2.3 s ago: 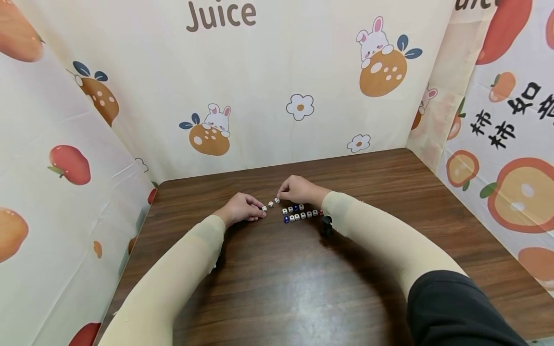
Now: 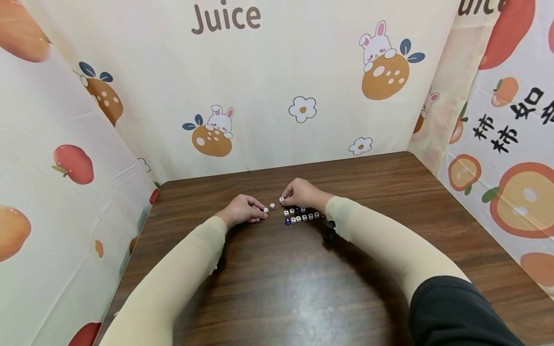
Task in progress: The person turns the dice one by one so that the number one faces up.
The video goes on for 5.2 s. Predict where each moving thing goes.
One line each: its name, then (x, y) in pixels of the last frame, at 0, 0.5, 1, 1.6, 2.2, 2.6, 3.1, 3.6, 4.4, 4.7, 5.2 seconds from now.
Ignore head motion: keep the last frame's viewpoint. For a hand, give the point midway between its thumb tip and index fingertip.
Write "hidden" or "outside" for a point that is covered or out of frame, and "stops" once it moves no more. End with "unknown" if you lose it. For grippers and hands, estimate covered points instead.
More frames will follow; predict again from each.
small white die: (281, 199) (295, 194) (312, 197) (309, 205) stops
right hand: (282, 204) (297, 199) (313, 202) (310, 210) (311, 211) (310, 210) (311, 210) (311, 210) (280, 204) (275, 206) (275, 208)

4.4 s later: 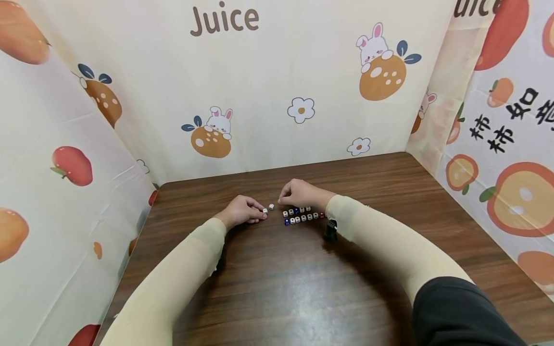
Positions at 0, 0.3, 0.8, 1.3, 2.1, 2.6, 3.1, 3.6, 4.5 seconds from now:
small white die: (271, 207) (271, 206) (272, 206) (269, 206) (271, 207) (274, 205) (298, 196) (314, 201) (314, 206)
right hand: (279, 204) (274, 207) (273, 209) (271, 208) (271, 212) (275, 210) (300, 200) (316, 205) (317, 211)

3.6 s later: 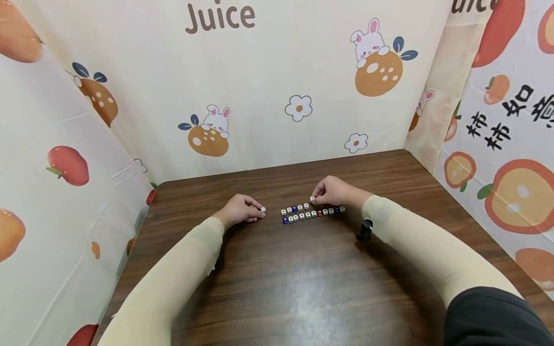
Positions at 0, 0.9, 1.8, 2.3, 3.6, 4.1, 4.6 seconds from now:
right hand: (314, 203) (315, 209) (315, 209) (317, 204) (346, 211) stops

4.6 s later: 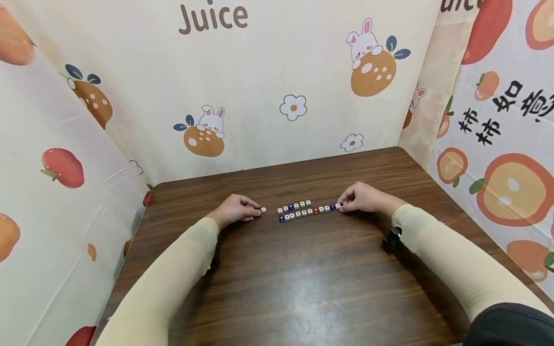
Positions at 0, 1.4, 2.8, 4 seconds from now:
small white die: (263, 210) hidden (266, 215) (304, 196)
left hand: (260, 212) (264, 213) (266, 218) (304, 200)

